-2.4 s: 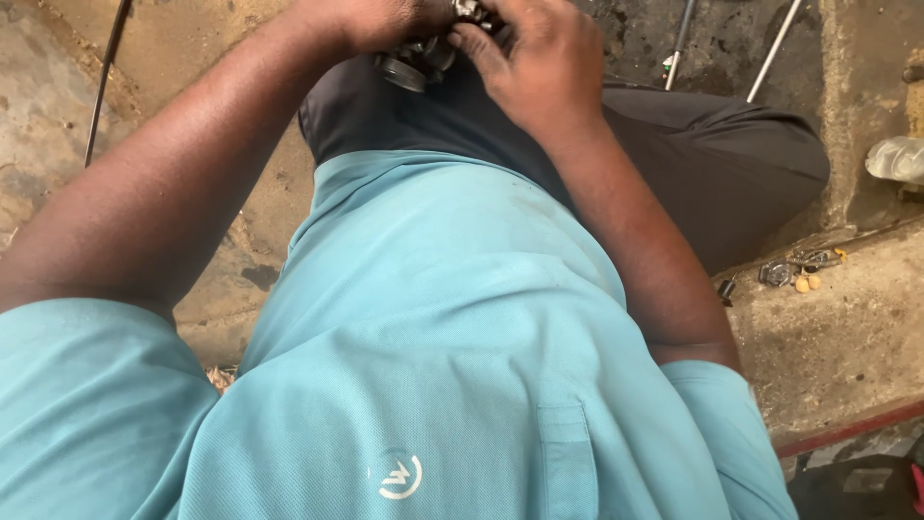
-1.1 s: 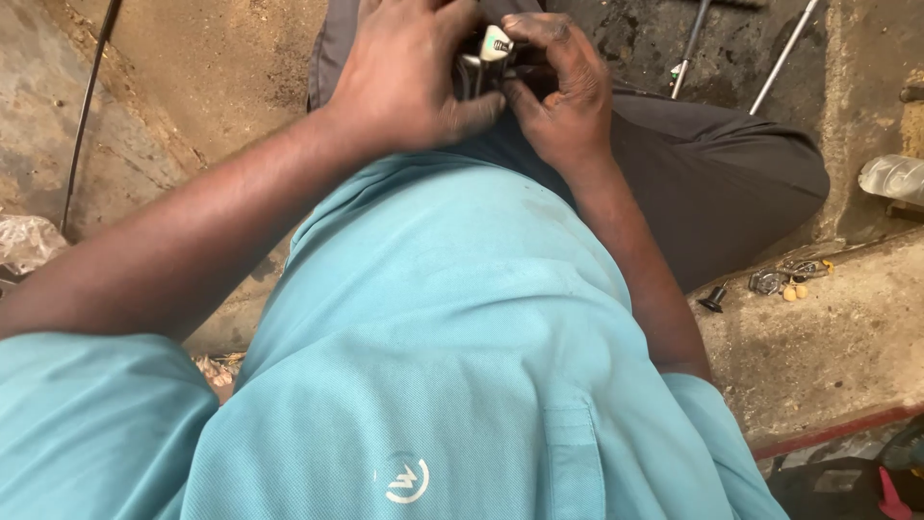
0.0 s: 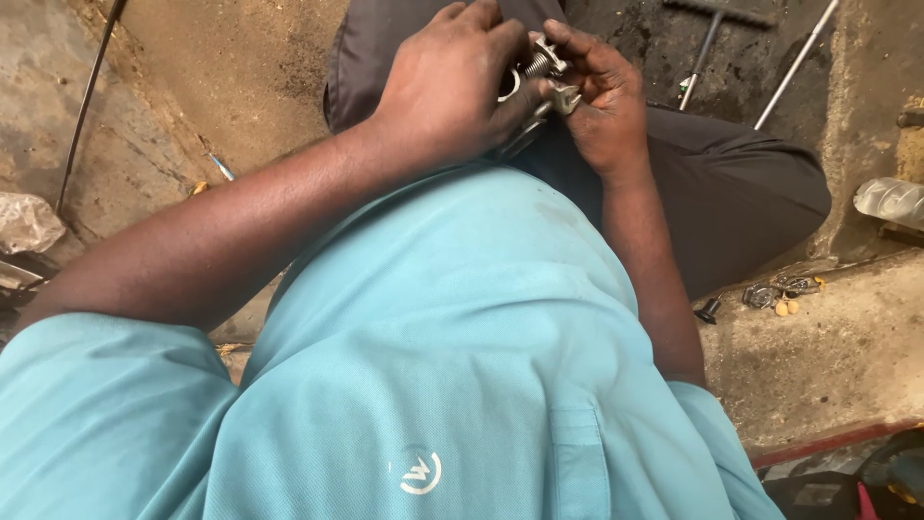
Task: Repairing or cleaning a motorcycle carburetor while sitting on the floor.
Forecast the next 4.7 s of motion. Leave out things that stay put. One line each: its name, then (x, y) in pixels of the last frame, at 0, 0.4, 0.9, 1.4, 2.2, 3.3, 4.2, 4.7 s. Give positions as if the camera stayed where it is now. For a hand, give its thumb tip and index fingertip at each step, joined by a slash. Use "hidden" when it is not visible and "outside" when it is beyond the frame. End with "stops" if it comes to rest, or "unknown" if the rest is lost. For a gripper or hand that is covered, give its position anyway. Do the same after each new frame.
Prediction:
metal carburetor body: (517, 98) (507, 112) (519, 113) (492, 118) (516, 110) (516, 113) (515, 118) (510, 129)
flat metal throttle cam: (549, 55) (541, 55) (540, 53) (531, 62) (525, 62) (523, 64) (524, 69) (518, 80)
coiled metal spring: (536, 66) (528, 64) (528, 58) (517, 67) (515, 71) hidden hidden hidden
left hand: (537, 90)/(512, 53) (530, 73)/(506, 53) (520, 59)/(509, 51) (523, 88)/(493, 53) (510, 86)/(493, 61) (510, 87)/(492, 68) (508, 78)/(497, 74) (506, 91)/(495, 85)
right hand: (539, 88)/(551, 30) (540, 87)/(546, 36) (540, 87)/(546, 33) (526, 92)/(536, 44) (532, 95)/(535, 51) (536, 97)/(535, 58) (528, 98)/(532, 65) (521, 104)/(530, 83)

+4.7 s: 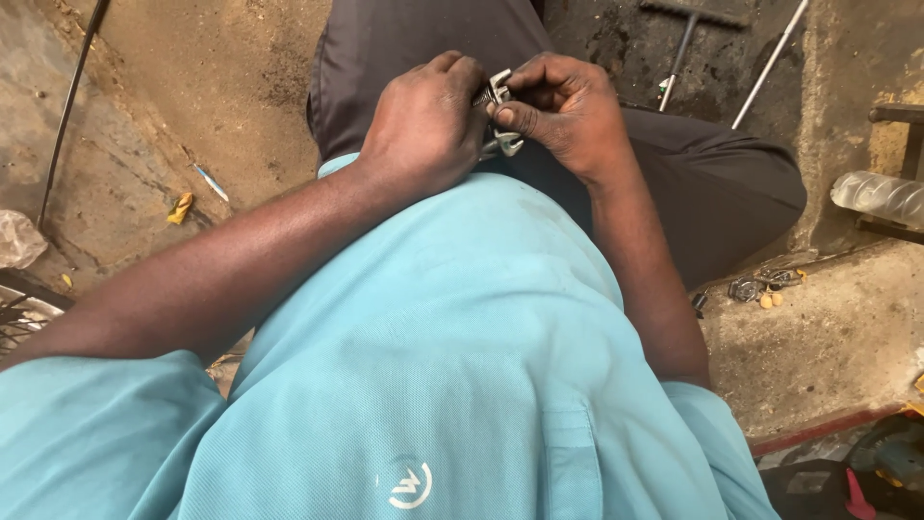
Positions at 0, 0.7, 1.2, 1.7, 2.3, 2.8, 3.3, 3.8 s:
metal carburetor body: (492, 136) (458, 47) (442, 59) (480, 81) (475, 54) (469, 51) (458, 44) (466, 40)
flat metal throttle cam: (498, 88) (506, 76) (498, 104) (509, 62) (526, 15) (521, 7) outside outside
left hand: (487, 99)/(476, 93) (486, 99)/(488, 67) (487, 129)/(486, 82) (496, 73)/(486, 38) (515, 15)/(507, 4) outside outside (491, 2)/outside
right hand: (502, 112)/(510, 91) (502, 116)/(515, 79) (493, 143)/(510, 108) (502, 108)/(515, 37) (520, 54)/outside (515, 47)/outside (503, 31)/outside (524, 1)/outside

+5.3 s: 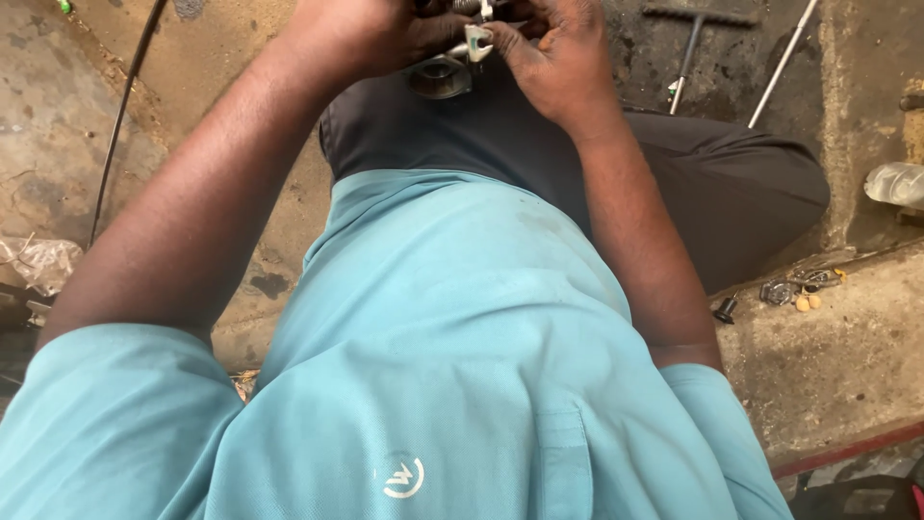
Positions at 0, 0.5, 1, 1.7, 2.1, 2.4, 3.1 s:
metal carburetor body: hidden (439, 52) (441, 54) (443, 56) (445, 62) (442, 63) (448, 69)
coiled metal spring: hidden hidden hidden (468, 6) (468, 14) (468, 14) (473, 24)
right hand: (486, 25)/(496, 4) (482, 21)/outside (479, 9)/(486, 3) (481, 39)/outside (478, 46)/outside (475, 44)/(494, 4) (475, 53)/outside

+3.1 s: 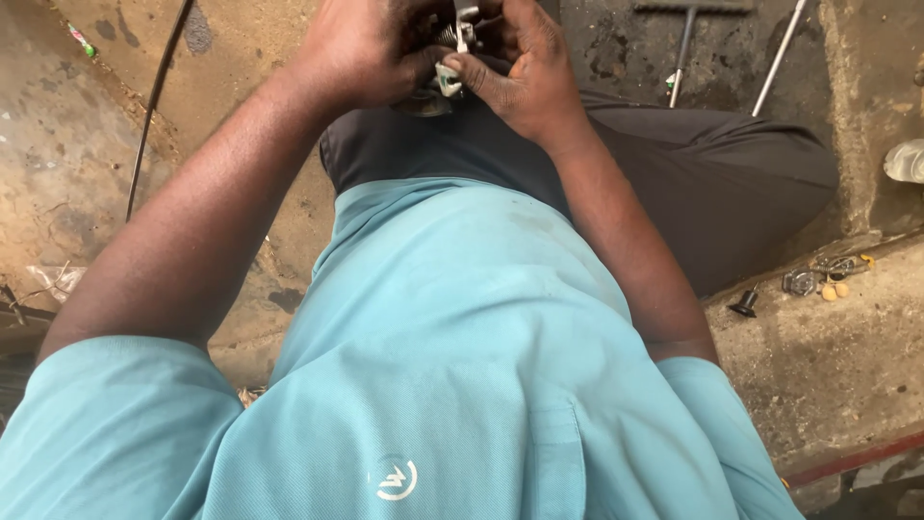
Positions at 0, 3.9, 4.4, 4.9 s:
flat metal throttle cam: (465, 26) (575, 83) (572, 84) (543, 86)
right hand: (448, 61)/(467, 1) (616, 80)/(565, 98) (607, 87)/(562, 89) (557, 97)/(541, 67)

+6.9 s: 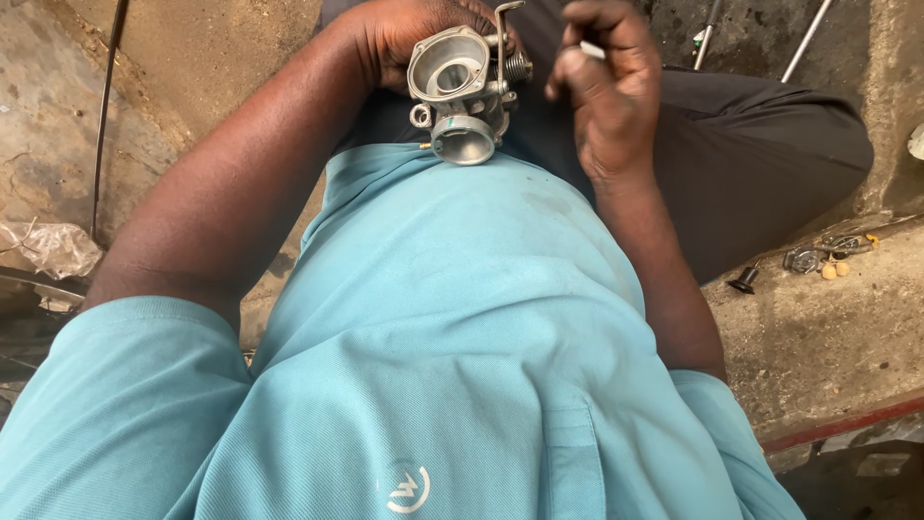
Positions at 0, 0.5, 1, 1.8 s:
flat metal throttle cam: (592, 51) (617, 77) (600, 86) (574, 101)
coiled metal spring: (517, 68) (569, 29) (573, 25) (513, 67)
left hand: (498, 35)/(512, 51) (501, 38)/(520, 51) (500, 34)/(519, 52) outside/(513, 9)
right hand: (561, 62)/(569, 24) (570, 57)/(581, 21) (579, 50)/(587, 12) (514, 93)/(524, 57)

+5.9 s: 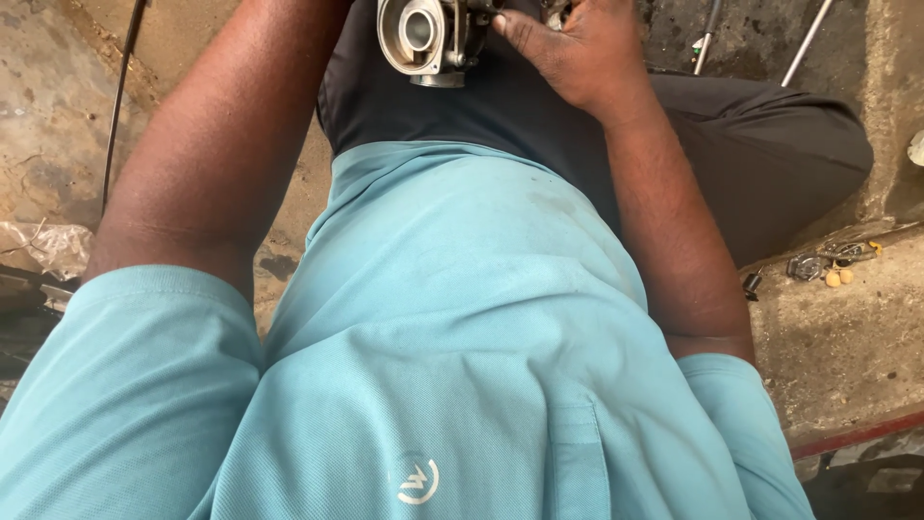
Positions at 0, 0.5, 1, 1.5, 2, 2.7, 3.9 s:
flat metal throttle cam: (556, 19) (558, 82) (549, 89) (546, 101) (546, 103) (544, 105) hidden
coiled metal spring: hidden (494, 47) (486, 43) (485, 53) (482, 66) (483, 66) hidden
right hand: (505, 24)/(523, 1) (497, 80)/(514, 39) (490, 82)/(499, 43) (489, 90)/(494, 62) (489, 101)/(495, 68) (490, 96)/(492, 75) (522, 7)/(520, 14)

